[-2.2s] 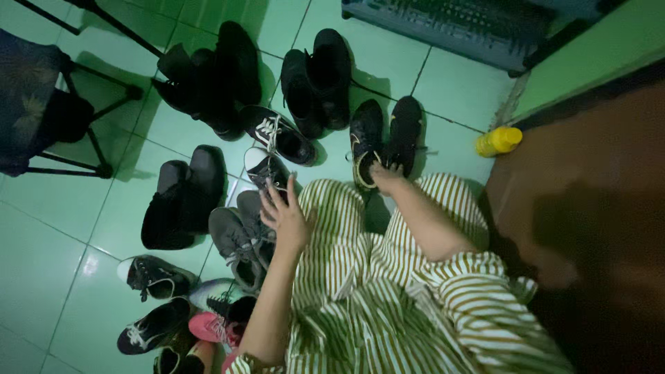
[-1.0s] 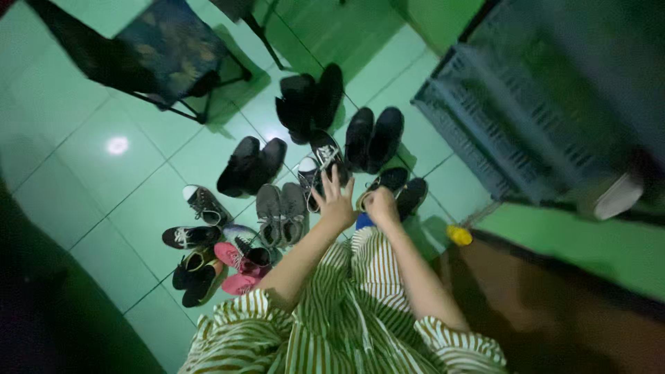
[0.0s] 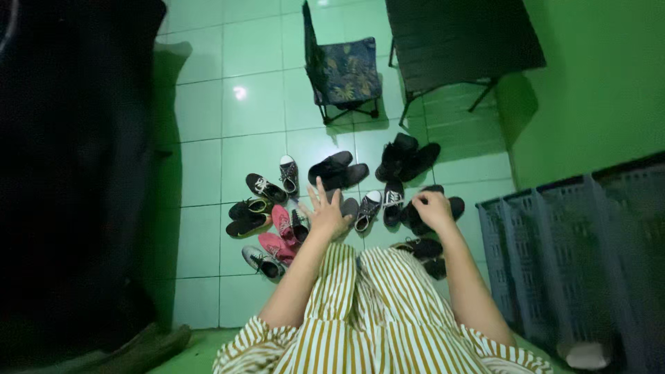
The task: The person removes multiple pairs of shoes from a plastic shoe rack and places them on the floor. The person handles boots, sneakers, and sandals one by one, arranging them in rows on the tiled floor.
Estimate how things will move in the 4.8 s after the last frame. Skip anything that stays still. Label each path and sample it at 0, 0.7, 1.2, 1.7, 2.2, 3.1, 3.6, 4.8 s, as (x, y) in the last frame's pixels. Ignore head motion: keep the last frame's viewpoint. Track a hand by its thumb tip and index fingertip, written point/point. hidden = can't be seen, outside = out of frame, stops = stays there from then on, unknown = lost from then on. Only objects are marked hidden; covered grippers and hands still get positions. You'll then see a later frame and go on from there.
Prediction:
left hand: (352, 220)/(338, 190) (340, 221)/(321, 191) (336, 222)/(317, 189) (323, 222)/(295, 190) (302, 222)/(277, 186) (277, 219)/(262, 177) (271, 215)/(265, 175) (277, 194)/(289, 157)
right hand: (414, 199)/(417, 197) (406, 200)/(409, 198) (398, 200)/(402, 195) (394, 197)/(407, 181) (387, 199)/(414, 170) (368, 214)/(400, 195) (356, 223)/(383, 212) (342, 247)/(359, 249)

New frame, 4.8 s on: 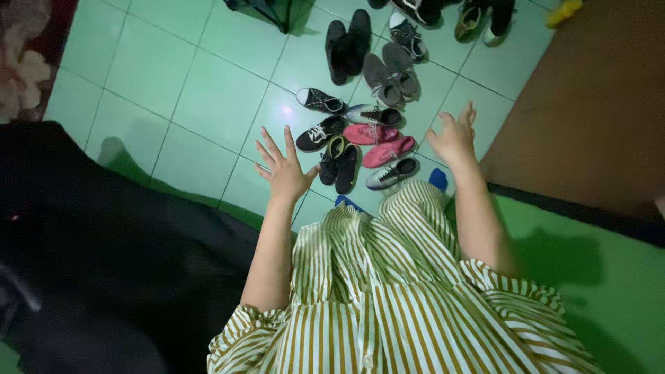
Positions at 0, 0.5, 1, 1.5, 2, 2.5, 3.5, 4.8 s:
black sneaker with white toe cap: (321, 101) (321, 101) (321, 101) (321, 101) (321, 101) (321, 101) (300, 145) (319, 110)
black sneaker with white laces: (320, 134) (320, 134) (320, 134) (320, 134) (320, 134) (320, 134) (309, 175) (307, 122)
left hand: (321, 171)/(285, 127) (316, 170)/(284, 125) (314, 166)/(289, 117) (309, 149)/(289, 96) (309, 134)/(298, 83) (307, 152)/(321, 115) (292, 144)/(294, 118) (293, 141)/(292, 115)
right hand: (427, 133)/(441, 115) (414, 149)/(426, 132) (418, 159)/(432, 145) (416, 155)/(425, 142) (403, 154)/(413, 142) (364, 166)/(375, 155) (336, 162)/(331, 143) (336, 130)/(349, 118)

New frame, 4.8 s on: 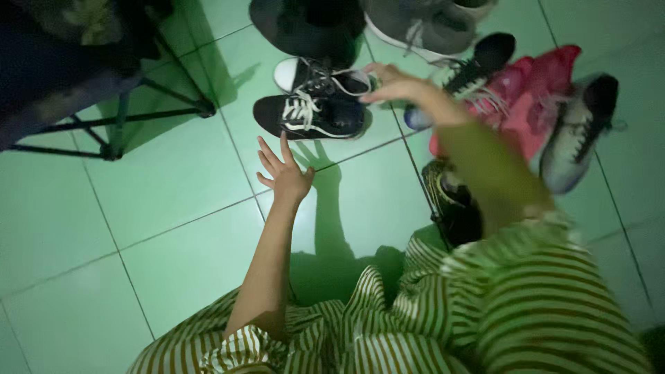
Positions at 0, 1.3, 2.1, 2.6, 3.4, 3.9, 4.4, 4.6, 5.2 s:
black soccer shoe with yellow mark: hidden (358, 156) (394, 116) (392, 111) (359, 163) (362, 165) (372, 184) (354, 240) (354, 240)
black soccer shoe with lime collar: (452, 199) (386, 179) (432, 144) (436, 149) (436, 149) (406, 173) (397, 205) stops
pink soccer shoe with magenta insole: (490, 102) (490, 102) (490, 102) (490, 102) (490, 102) (490, 102) (542, 208) (544, 239) (414, 279)
silver soccer shoe with black collar: (579, 133) (579, 133) (579, 133) (579, 133) (579, 123) (549, 122) (560, 146) stops
left hand: (313, 172)/(282, 133) (322, 173)/(287, 141) (334, 172)/(308, 140) (375, 185)/(377, 160) (351, 225)/(334, 189) (378, 220)/(351, 195) (359, 231)/(345, 206) (342, 221)/(328, 198) (338, 196)/(326, 169)
right hand: (365, 104)/(368, 70) (360, 219)/(339, 203) (443, 157)/(414, 154) (542, 129)/(548, 103) (542, 135)/(551, 122) (507, 152)/(515, 144) (457, 118)/(478, 110) (467, 135)/(481, 124) (382, 184)/(382, 178)

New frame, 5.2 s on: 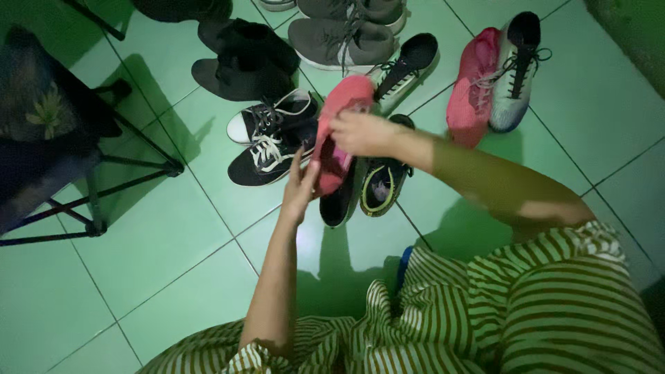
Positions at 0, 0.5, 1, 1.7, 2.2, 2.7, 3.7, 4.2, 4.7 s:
pink soccer shoe with magenta insole: (340, 133) (318, 159) (313, 143) (299, 145) (339, 49) hidden hidden hidden outside
pink soccer shoe: (473, 87) (473, 87) (477, 108) (474, 42) (458, 109) (512, 73) (518, 217) (436, 302) (399, 270)
left hand: (314, 165)/(303, 150) (314, 185)/(305, 169) (307, 181)/(293, 159) (300, 181)/(287, 157) (289, 170)/(263, 99) (296, 178)/outside (282, 117)/outside (288, 214)/(306, 128) (307, 245)/(321, 179)
right hand: (352, 144)/(351, 139) (353, 170)/(340, 164) (465, 93)/(499, 58) (487, 56)/(484, 48) (468, 174)/(477, 162) (630, 319)/(616, 266) outside outside (391, 360)/(406, 353)

